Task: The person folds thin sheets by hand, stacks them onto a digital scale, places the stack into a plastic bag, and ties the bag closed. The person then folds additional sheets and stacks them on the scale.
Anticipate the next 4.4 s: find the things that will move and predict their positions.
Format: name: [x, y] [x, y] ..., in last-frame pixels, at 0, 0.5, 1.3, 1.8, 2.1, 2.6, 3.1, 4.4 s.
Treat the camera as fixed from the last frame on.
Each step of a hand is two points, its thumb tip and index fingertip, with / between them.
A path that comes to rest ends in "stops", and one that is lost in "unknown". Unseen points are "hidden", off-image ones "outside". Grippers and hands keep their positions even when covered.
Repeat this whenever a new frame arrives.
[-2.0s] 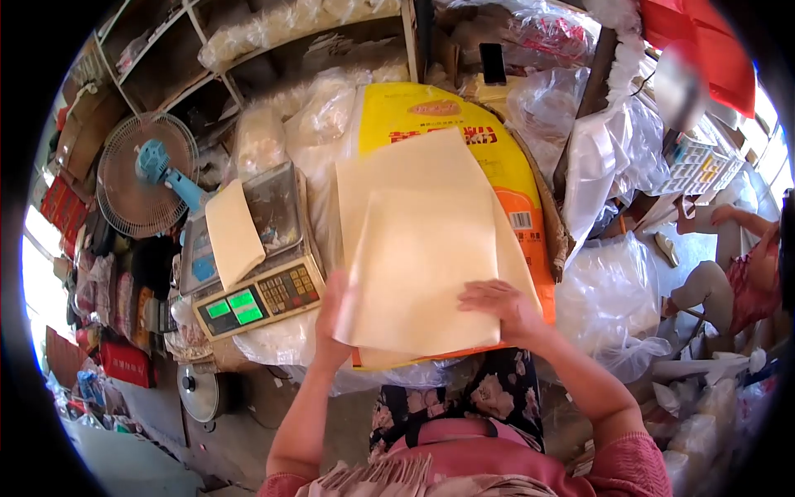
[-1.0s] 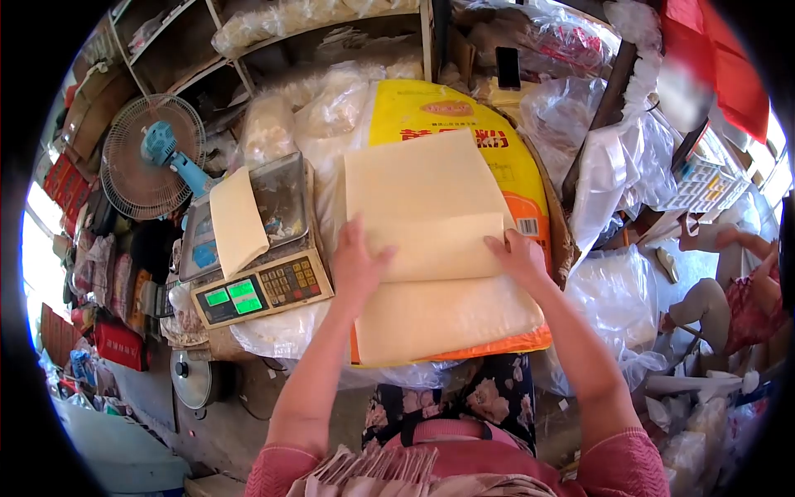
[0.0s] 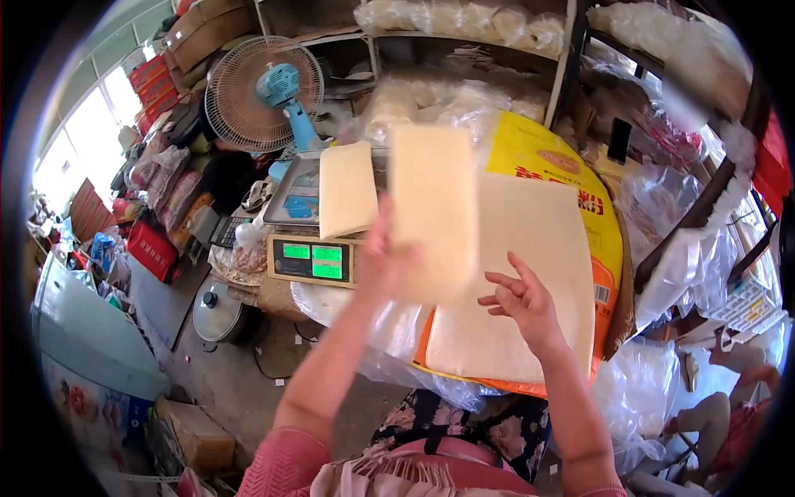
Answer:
thin cream sheet: [432, 214] [350, 188] [358, 190] stops
thin cream sheet: [522, 271] [522, 271] [515, 279] [529, 237] [553, 241] [521, 297] [523, 284] [517, 296]
left hand: [421, 247]/[390, 200] [332, 194]/[323, 183] [408, 298]/[417, 289] [473, 358]/[481, 328] [468, 337]/[469, 304] [443, 311]/[443, 311] [490, 334]/[486, 292] [478, 331]/[485, 301]
right hand: [501, 289]/[508, 260] [516, 331]/[513, 319] [469, 345]/[470, 339] [568, 271]/[559, 252] [561, 334]/[551, 304] [593, 364]/[596, 342] [581, 315]/[602, 285] [544, 340]/[570, 295]

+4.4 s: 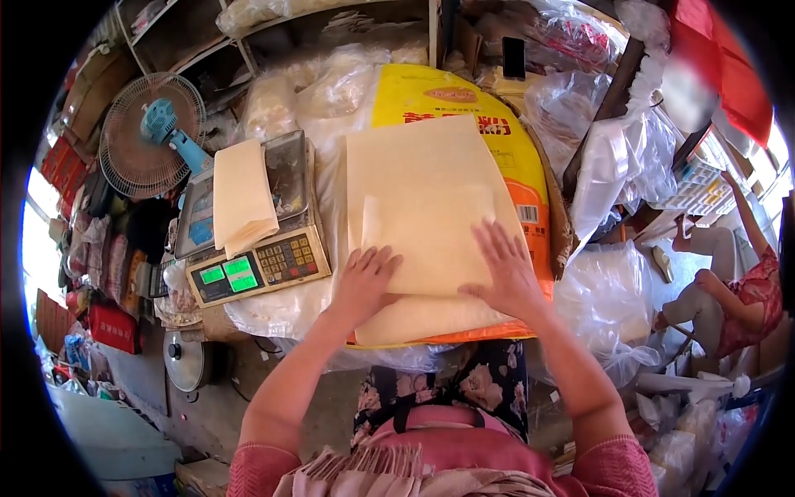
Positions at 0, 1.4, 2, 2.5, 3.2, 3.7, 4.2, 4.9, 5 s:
thin cream sheet: [429, 244] [249, 193] [245, 190] stops
thin cream sheet: hidden [419, 222] [419, 222] [423, 229] [442, 217] [427, 212] [430, 221] [428, 258] [426, 246]
left hand: [399, 293]/[395, 259] [230, 210]/[217, 191] [228, 204]/[215, 177] [376, 325]/[384, 313] [375, 291]/[347, 248] [354, 262]/[348, 255] [404, 287]/[397, 251] [372, 313]/[373, 301] [377, 296]/[366, 277]
right hand: [470, 282]/[480, 226] [438, 307]/[435, 272] [392, 340]/[385, 330] [399, 306]/[400, 279] [455, 326]/[446, 308] [520, 258]/[518, 250] [474, 263]/[476, 232] [482, 310]/[476, 291] [483, 280]/[488, 278]

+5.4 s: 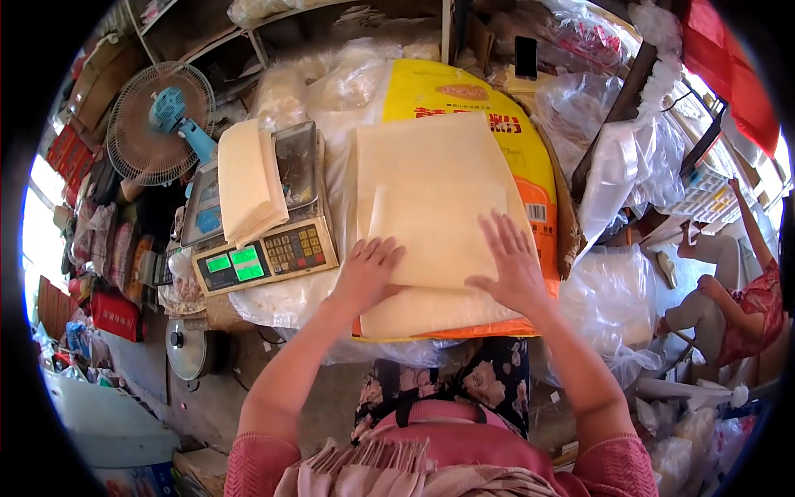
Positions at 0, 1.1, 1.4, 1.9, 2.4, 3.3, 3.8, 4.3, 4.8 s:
thin cream sheet: [437, 237] [447, 253] [371, 204] [248, 178] stops
thin cream sheet: hidden hidden hidden [431, 216] [431, 216] [429, 224] [459, 132] [436, 247] [435, 226]
left hand: [399, 287]/[399, 250] [439, 270]/[416, 244] [350, 252]/[312, 201] [231, 194]/[220, 172] [227, 187]/[219, 159] [358, 310]/[348, 286] [408, 319]/[402, 290] [366, 299]/[373, 290] [399, 268]/[384, 229]
right hand: [480, 266]/[488, 215] [491, 261]/[497, 242] [432, 253]/[436, 218] [437, 278]/[430, 261] [382, 434]/[362, 424] [399, 301]/[406, 294] [514, 220]/[487, 179] [537, 296]/[517, 281] [500, 243]/[511, 222]

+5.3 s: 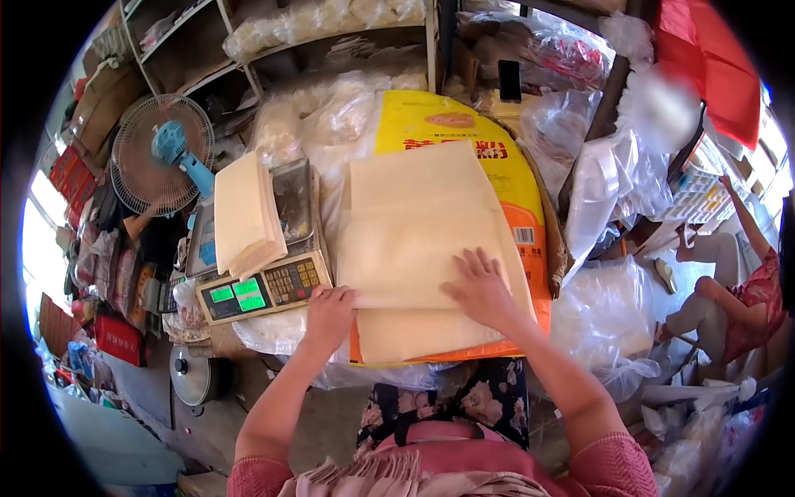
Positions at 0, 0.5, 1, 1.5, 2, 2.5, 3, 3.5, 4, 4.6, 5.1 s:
thin cream sheet: [425, 258] [425, 287] [427, 267] [438, 254] [388, 257] [237, 204] stops
left hand: [357, 311]/[354, 297] [372, 324]/[377, 306] [407, 319]/[397, 279] [409, 258]/[387, 231] [391, 278]/[354, 254] [226, 219]/[224, 199] [272, 194]/[256, 183] [296, 239]/[276, 211] [387, 337]/[390, 318] [369, 309]/[376, 281] [361, 297]/[348, 280]
right hand: [453, 288]/[452, 259] [477, 331]/[468, 313] [464, 292]/[476, 243] [478, 245]/[491, 236] [426, 304]/[433, 273] [433, 306]/[431, 277] [432, 305]/[428, 276] [391, 351]/[386, 339] [407, 332]/[406, 309] [456, 354]/[448, 343] [501, 279]/[504, 268]

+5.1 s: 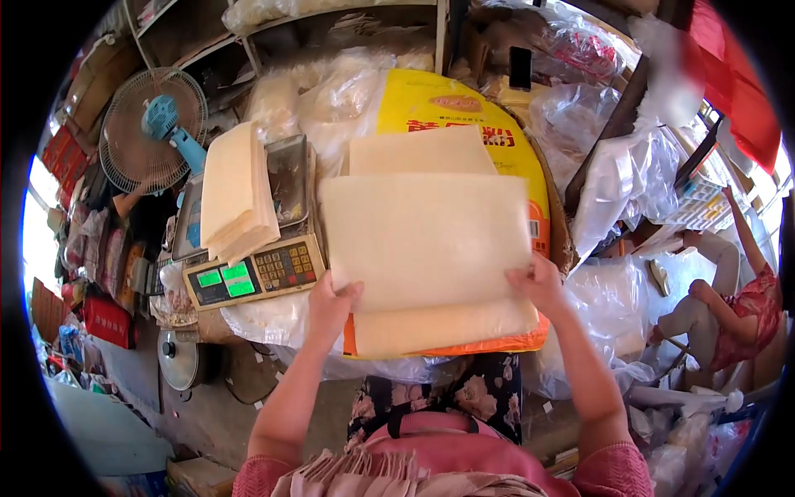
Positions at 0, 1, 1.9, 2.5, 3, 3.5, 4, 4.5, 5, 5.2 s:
thin cream sheet: [427, 241] [403, 270] [429, 261] [431, 252] [269, 179] [240, 191] [228, 183] stops
thin cream sheet: hidden hidden hidden hidden [421, 232] [421, 232] [421, 232] [427, 236] [457, 138] [447, 227]
left hand: [357, 286]/[344, 267] [347, 284]/[318, 255] [369, 282]/[363, 265] [406, 260]/[391, 232] [254, 213]/[228, 174] [234, 192]/[237, 171] [245, 229]/[237, 188] [369, 335]/[371, 313] [408, 339]/[405, 308] [384, 311]/[373, 272]
right hand: [507, 274]/[510, 262] [470, 315]/[454, 298] [494, 282]/[497, 267] [473, 243]/[491, 209] [405, 267]/[406, 228] [437, 291]/[432, 280] [392, 344]/[388, 337] [413, 279]/[413, 278] [528, 223]/[501, 186] [463, 344]/[446, 322]

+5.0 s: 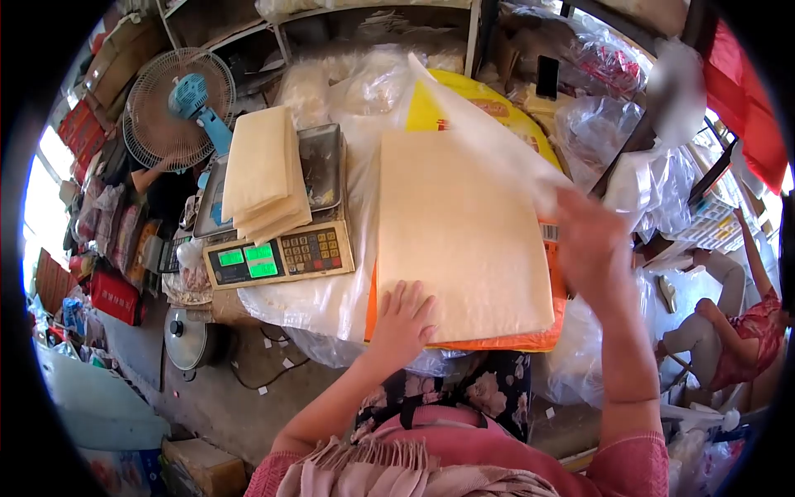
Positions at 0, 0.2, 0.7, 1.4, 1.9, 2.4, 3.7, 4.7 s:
thin cream sheet: [494, 139] [476, 224] [462, 236] [449, 235] [447, 259] [454, 250] [250, 124] [257, 169]
thin cream sheet: [462, 236] [462, 236] [462, 236] [462, 236] [462, 236] [462, 236] [462, 236] [439, 240]
left hand: [430, 330]/[430, 299] [412, 299]/[405, 260] [382, 271]/[378, 269] [384, 292]/[383, 268] [389, 301]/[379, 265] [408, 297]/[411, 270] [241, 155]/[221, 127] [368, 302]/[378, 298]
right hand: [561, 221]/[541, 186] [488, 334]/[474, 312] [551, 269]/[546, 263] [488, 275]/[495, 247] [496, 325]/[490, 301] [487, 294]/[496, 242] [462, 303]/[458, 275] [434, 290]/[439, 271]

